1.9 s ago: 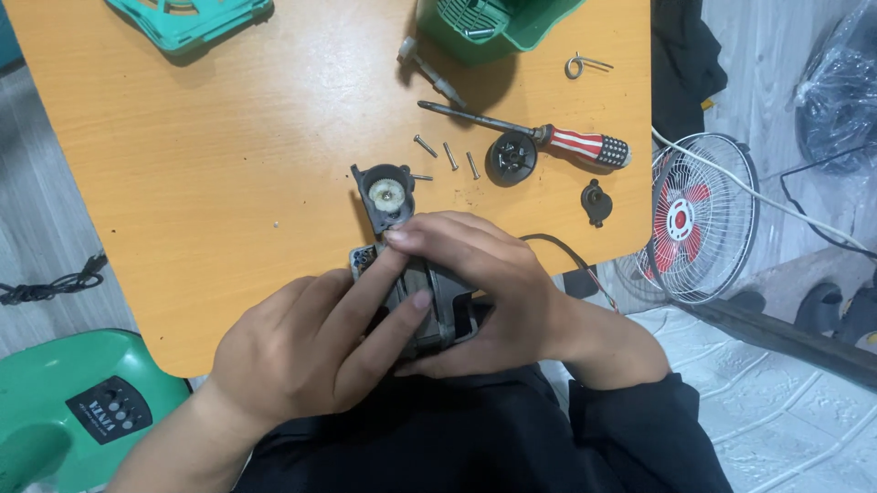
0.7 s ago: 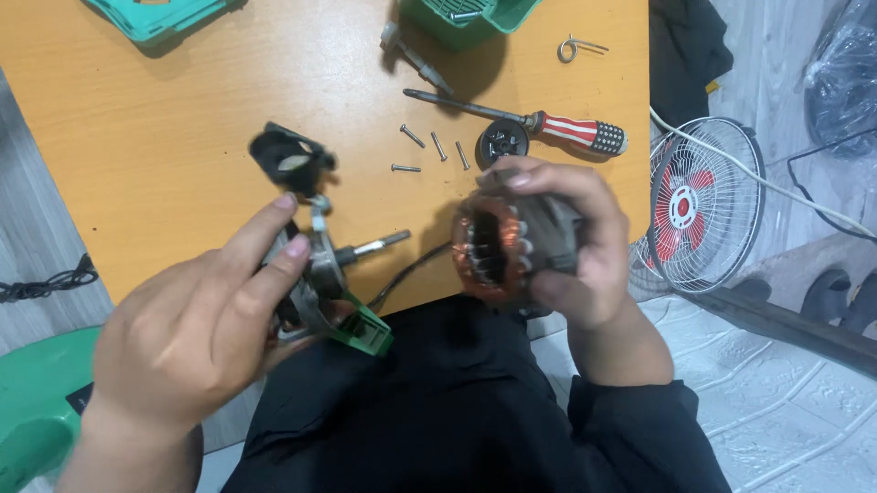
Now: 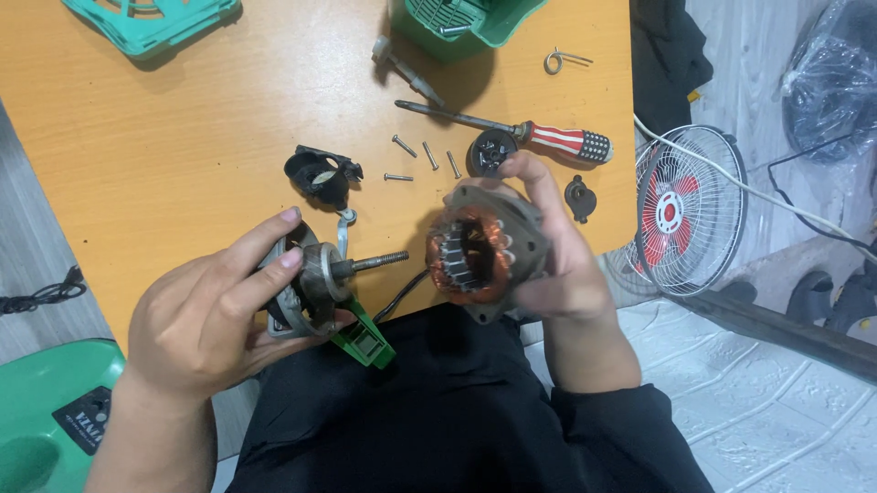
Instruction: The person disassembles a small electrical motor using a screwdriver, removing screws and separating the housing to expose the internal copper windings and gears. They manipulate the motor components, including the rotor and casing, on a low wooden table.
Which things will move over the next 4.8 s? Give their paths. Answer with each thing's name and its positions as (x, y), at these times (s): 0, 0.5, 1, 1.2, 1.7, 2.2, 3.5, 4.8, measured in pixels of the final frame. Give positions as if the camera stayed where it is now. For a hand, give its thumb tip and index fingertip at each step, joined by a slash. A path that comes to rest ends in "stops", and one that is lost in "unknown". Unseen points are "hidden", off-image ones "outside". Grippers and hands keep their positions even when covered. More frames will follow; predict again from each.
motor housing half with rotor and shaft: (307, 281) (300, 254) (300, 235) (301, 234) (300, 228) (300, 228) (294, 237) (324, 263)
stator with copper windings and metal cover: (486, 252) (460, 260) (418, 275) (415, 279) (383, 325) (369, 304) (458, 236) (450, 247)
black gearbox with white gear: (321, 177) (334, 170) (342, 183) (352, 192) (355, 188) (355, 188) (355, 188) (372, 161)
left hand: (334, 307)/(287, 251) (324, 301)/(273, 223) (318, 286)/(268, 188) (327, 284)/(285, 190) (392, 407)/(370, 234) (412, 367)/(314, 242) (335, 300)/(276, 182) (316, 278)/(357, 248)
right hand: (524, 292)/(508, 161) (438, 302)/(473, 206) (420, 310)/(414, 242) (427, 321)/(412, 239) (403, 356)/(366, 365) (414, 405)/(418, 235) (469, 251)/(466, 157) (493, 312)/(476, 180)

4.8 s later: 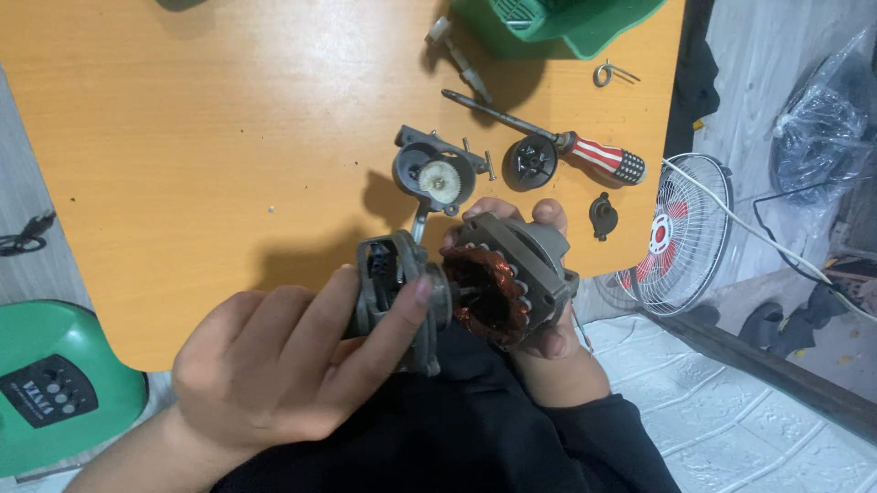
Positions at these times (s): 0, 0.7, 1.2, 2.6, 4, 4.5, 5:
motor housing half with rotor and shaft: (400, 299) (416, 318) (394, 303) (369, 307) (345, 330) (360, 332) (361, 336)
stator with copper windings and metal cover: (507, 278) (511, 311) (493, 318) (501, 312) (483, 321) (490, 328) (484, 323)
black gearbox with white gear: (434, 173) (453, 192) (424, 179) (413, 190) (393, 213) (402, 217) (391, 210)
left hand: (362, 297)/(417, 272) (385, 331)/(398, 270) (373, 305)/(343, 265) (364, 326)/(313, 269) (340, 342)/(295, 284) (354, 358)/(309, 280) (361, 360)/(308, 286)
right hand: (550, 354)/(542, 209) (482, 408)/(566, 285) (470, 434)/(516, 270) (485, 438)/(517, 271) (510, 434)/(507, 249) (503, 441)/(530, 264) (494, 421)/(519, 252)

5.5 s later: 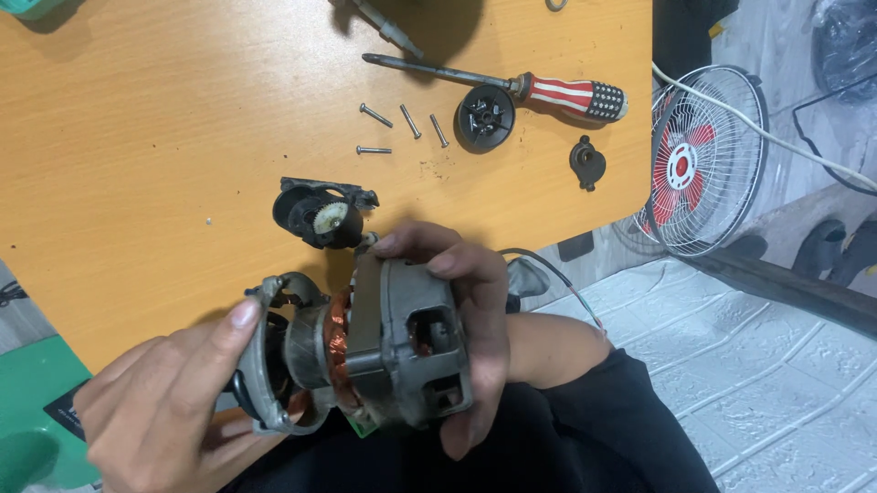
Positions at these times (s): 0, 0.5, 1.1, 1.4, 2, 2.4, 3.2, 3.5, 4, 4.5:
motor housing half with rotor and shaft: (285, 353) (275, 370) (327, 367) (337, 369) (338, 352) (319, 344) (294, 312) (299, 316) (296, 320) (310, 302)
stator with copper windings and metal cover: (400, 340) (398, 336) (425, 278) (423, 279) (399, 284) (405, 293) (387, 300) (366, 320) (357, 318) (371, 304)
black gearbox with white gear: (321, 214) (312, 218) (312, 216) (298, 221) (277, 209) (314, 186) (328, 174) (351, 183) (354, 198) (349, 177)
left hand: (304, 383)/(245, 305) (285, 415)/(233, 325) (284, 441)/(247, 331) (257, 383)/(272, 294) (280, 403)/(273, 271) (310, 387)/(259, 299) (319, 345)/(250, 279) (329, 343)/(277, 272) (337, 371)/(282, 272) (299, 310)/(322, 285)
right hand: (446, 443)/(437, 261) (452, 423)/(421, 261) (506, 236)/(398, 193) (502, 222)/(396, 197) (490, 272)/(396, 198) (463, 359)/(432, 221) (382, 404)/(392, 250) (358, 418)/(365, 278) (372, 438)/(364, 281) (355, 375)/(353, 282)

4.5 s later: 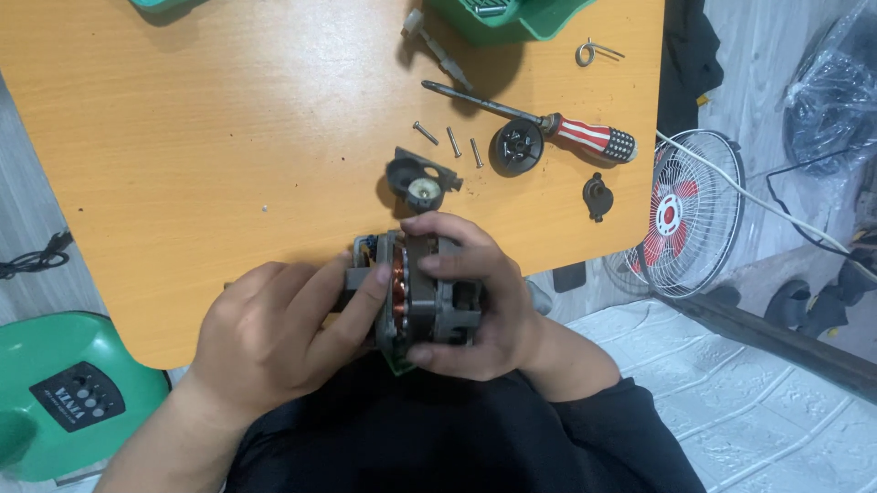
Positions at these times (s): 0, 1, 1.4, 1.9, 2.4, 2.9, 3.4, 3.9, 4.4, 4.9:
motor housing half with rotor and shaft: (373, 288) (354, 262) (364, 274) (371, 285) (368, 278) (347, 281) (343, 275) (352, 285) (353, 299) (352, 297)
stator with copper windings and metal cover: (436, 290) (412, 270) (424, 271) (430, 281) (425, 273) (408, 267) (403, 263) (413, 267) (417, 282) (419, 288)
black gearbox with white gear: (419, 182) (419, 190) (418, 191) (420, 193) (418, 192) (376, 190) (367, 194) hidden hidden hidden
left hand: (358, 295)/(389, 272) (367, 316)/(389, 267) (378, 312)/(360, 235) (368, 304)/(369, 265) (372, 291)/(369, 247) (391, 329)/(357, 235) (382, 330)/(342, 214) (411, 372)/(376, 212) (417, 391)/(395, 229) (409, 389)/(398, 239)
right hand: (411, 355)/(429, 268) (378, 349)/(410, 207) (397, 337)/(420, 229) (407, 350)/(435, 252) (401, 315)/(412, 233) (421, 366)/(426, 244) (394, 332)/(403, 223) (430, 344)/(412, 241) (427, 338)/(420, 260) (428, 346)/(443, 247)

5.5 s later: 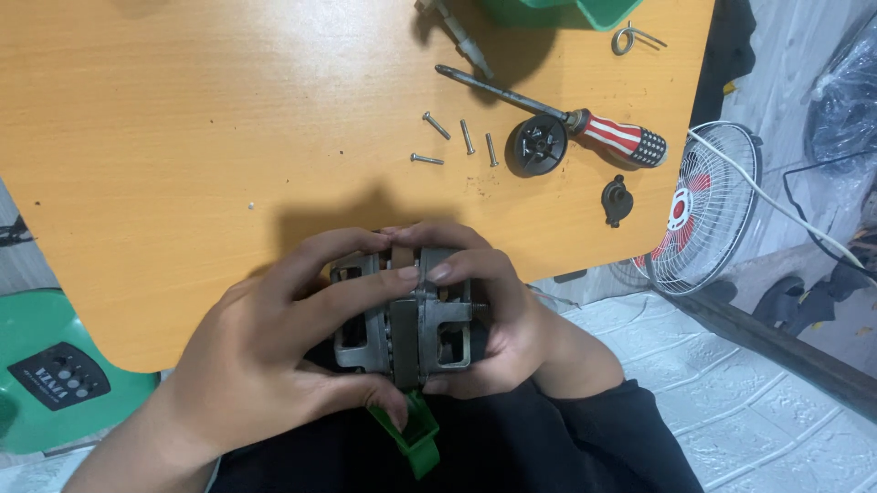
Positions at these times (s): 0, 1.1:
left hand: (410, 415)/(407, 280) (362, 397)/(398, 346)
right hand: (427, 382)/(439, 275) (436, 434)/(432, 294)

